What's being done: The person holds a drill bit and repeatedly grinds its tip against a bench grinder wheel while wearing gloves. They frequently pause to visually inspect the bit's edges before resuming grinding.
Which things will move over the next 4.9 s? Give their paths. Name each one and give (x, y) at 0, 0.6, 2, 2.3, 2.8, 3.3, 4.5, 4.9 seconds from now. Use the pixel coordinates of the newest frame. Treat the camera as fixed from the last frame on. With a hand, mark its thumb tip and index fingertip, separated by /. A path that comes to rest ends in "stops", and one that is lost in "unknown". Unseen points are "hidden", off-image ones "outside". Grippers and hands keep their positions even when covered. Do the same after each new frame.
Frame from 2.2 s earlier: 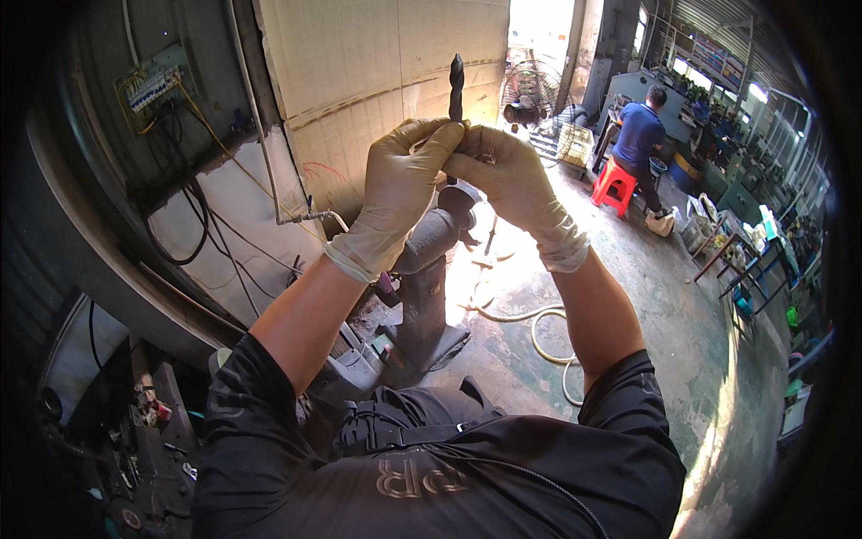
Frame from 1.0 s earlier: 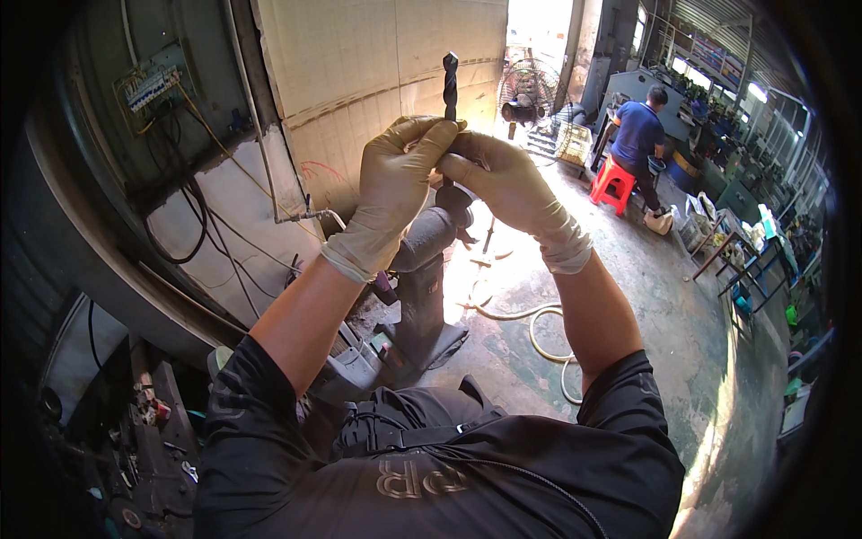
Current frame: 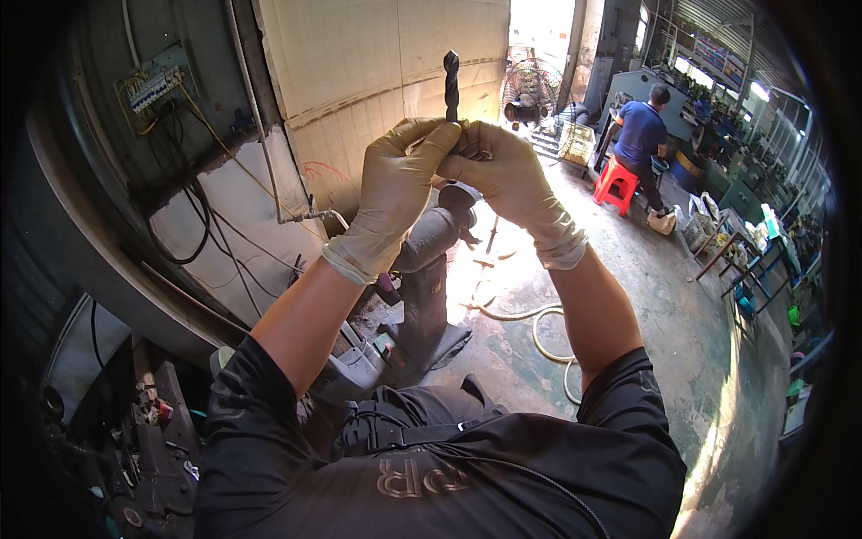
black twist drill bit: (451, 112) (444, 110) (442, 108) (442, 107) (445, 108) (449, 107) (379, 377) (369, 372)
right hand: (442, 163)/(441, 151) (450, 156)/(435, 147) (444, 156)/(434, 148) (442, 155)/(433, 146) (438, 156)/(436, 148) (438, 158)/(442, 147) (381, 395)/(382, 395) (367, 383)/(365, 385)

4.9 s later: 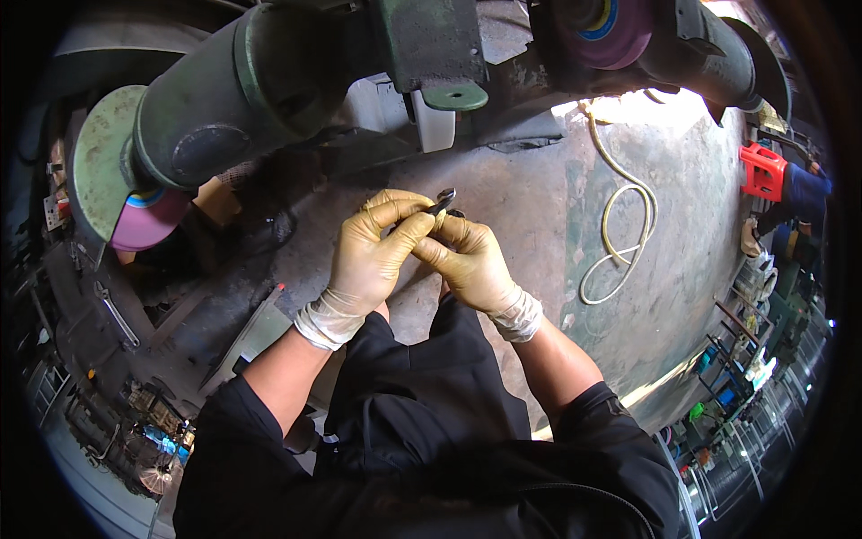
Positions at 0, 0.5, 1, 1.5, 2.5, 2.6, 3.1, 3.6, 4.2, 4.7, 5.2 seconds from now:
black twist drill bit: (432, 212) (422, 184) (423, 182) (425, 181) (425, 177) (426, 176) (803, 347) hidden hidden hidden hidden
left hand: (425, 223)/(434, 216) (411, 194)/(417, 177) (410, 191)/(418, 181) (413, 191)/(422, 189) (414, 182)/(426, 187) (415, 181)/(427, 186) (785, 410)/(802, 374) unknown
right hand: (417, 241)/(407, 229) (400, 211)/(391, 193) (402, 209)/(394, 193) (402, 216)/(396, 203) (406, 211)/(401, 203) (407, 212)/(401, 203) (705, 417)/(708, 356) unknown

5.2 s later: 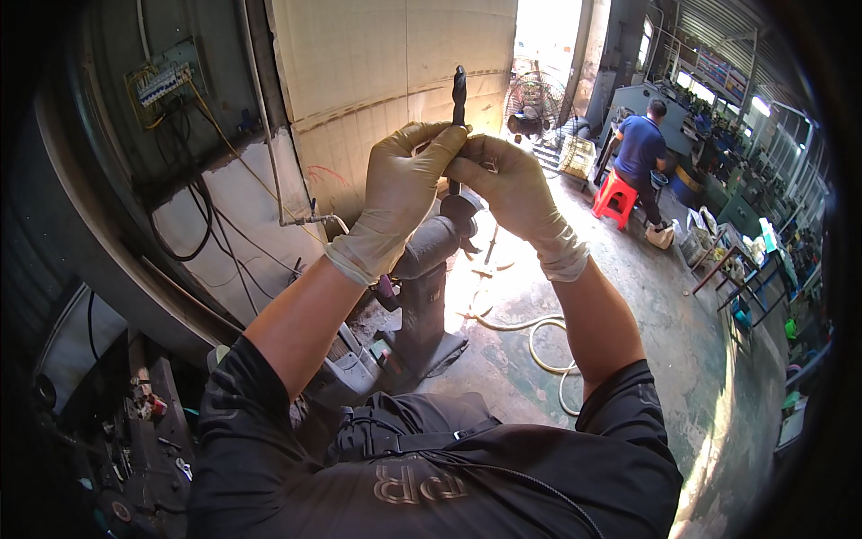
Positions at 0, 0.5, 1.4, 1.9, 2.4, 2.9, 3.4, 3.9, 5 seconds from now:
black twist drill bit: (458, 120) (458, 118) (454, 120) (458, 118) (456, 117) (451, 117) (452, 117) (457, 115) (398, 309)
left hand: (459, 131)/(462, 134) (461, 133)/(465, 132) (455, 134)/(461, 134) (460, 131)/(464, 133) (455, 132)/(461, 131) (453, 129)/(459, 129) (452, 128)/(458, 132) (454, 127)/(459, 132) (396, 300)/(406, 297)
right hand: (454, 165)/(447, 155) (453, 164)/(448, 154) (454, 166)/(442, 155) (448, 165)/(448, 153) (458, 163)/(445, 151) (454, 162)/(441, 152) (449, 164)/(440, 152) (444, 164)/(450, 155) (400, 334)/(400, 328)

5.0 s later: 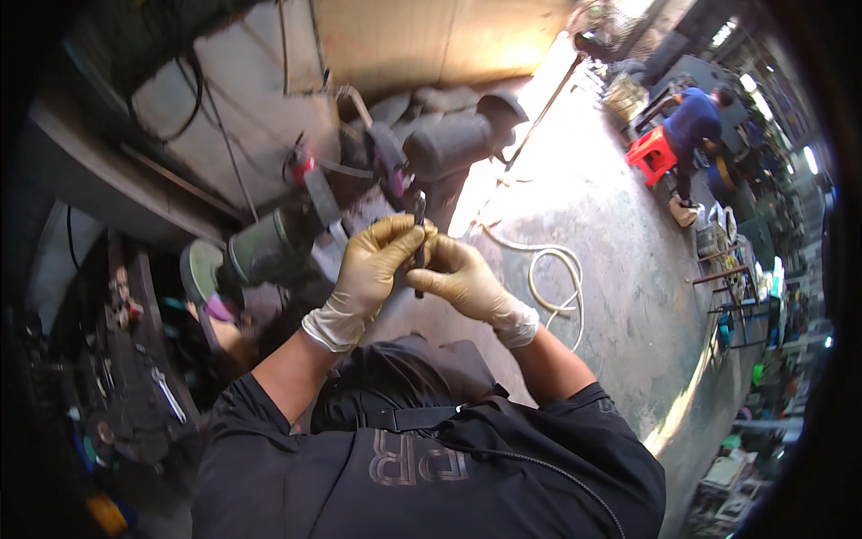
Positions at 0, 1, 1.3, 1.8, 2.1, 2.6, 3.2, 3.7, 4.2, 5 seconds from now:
black twist drill bit: (419, 243) (365, 313) (365, 310) (364, 286) (362, 278) (361, 276) (360, 278) (360, 278) (361, 278) (364, 309)
left hand: (420, 232)/(432, 230) (361, 309)/(367, 305) (361, 307)/(368, 303) (362, 289)/(364, 287) (359, 282)/(362, 279) (357, 280)/(359, 275) (356, 282)/(360, 277) (356, 282)/(359, 277) (355, 281)/(361, 276) (363, 300)/(369, 301)
right hand: (414, 275)/(415, 264) (368, 318)/(365, 322) (367, 316)/(364, 320) (360, 294)/(358, 293) (357, 287)/(358, 281) (356, 287)/(357, 281) (355, 287)/(356, 280) (355, 287)/(356, 279) (356, 288)/(358, 280) (367, 309)/(360, 322)

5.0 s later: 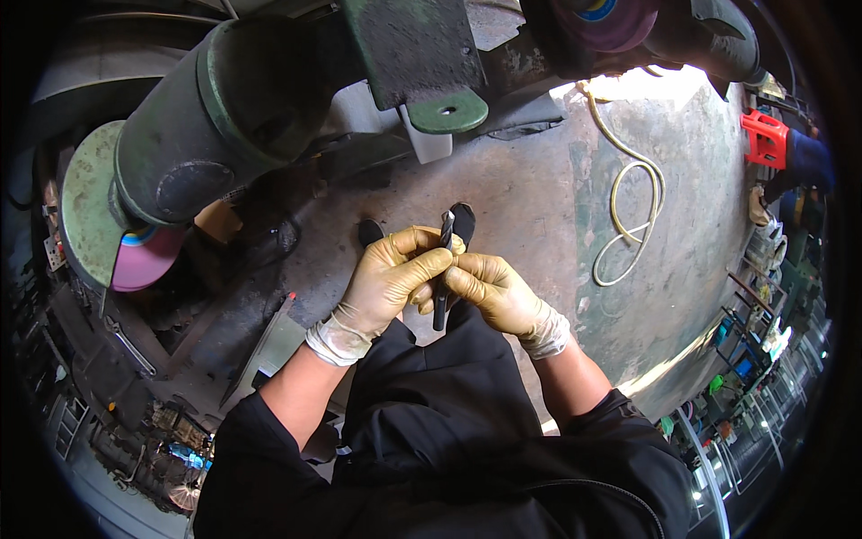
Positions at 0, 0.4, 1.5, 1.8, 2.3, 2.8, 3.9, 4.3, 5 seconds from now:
black twist drill bit: (443, 267) (442, 272) (448, 188) (447, 184) (445, 185) (445, 187) (439, 299) (441, 301) (437, 279)
left hand: (446, 253)/(457, 250) (448, 256)/(458, 248) (441, 201)/(440, 182) (437, 197)/(435, 178) (435, 199)/(434, 178) unknown
right hand: (451, 273)/(426, 287) (454, 275)/(426, 291) (438, 214)/(438, 192) (433, 209)/(434, 190) (432, 210)/(435, 190) (431, 210)/(436, 189) (452, 299)/(426, 316) (452, 303)/(432, 315) (443, 294)/(422, 293)

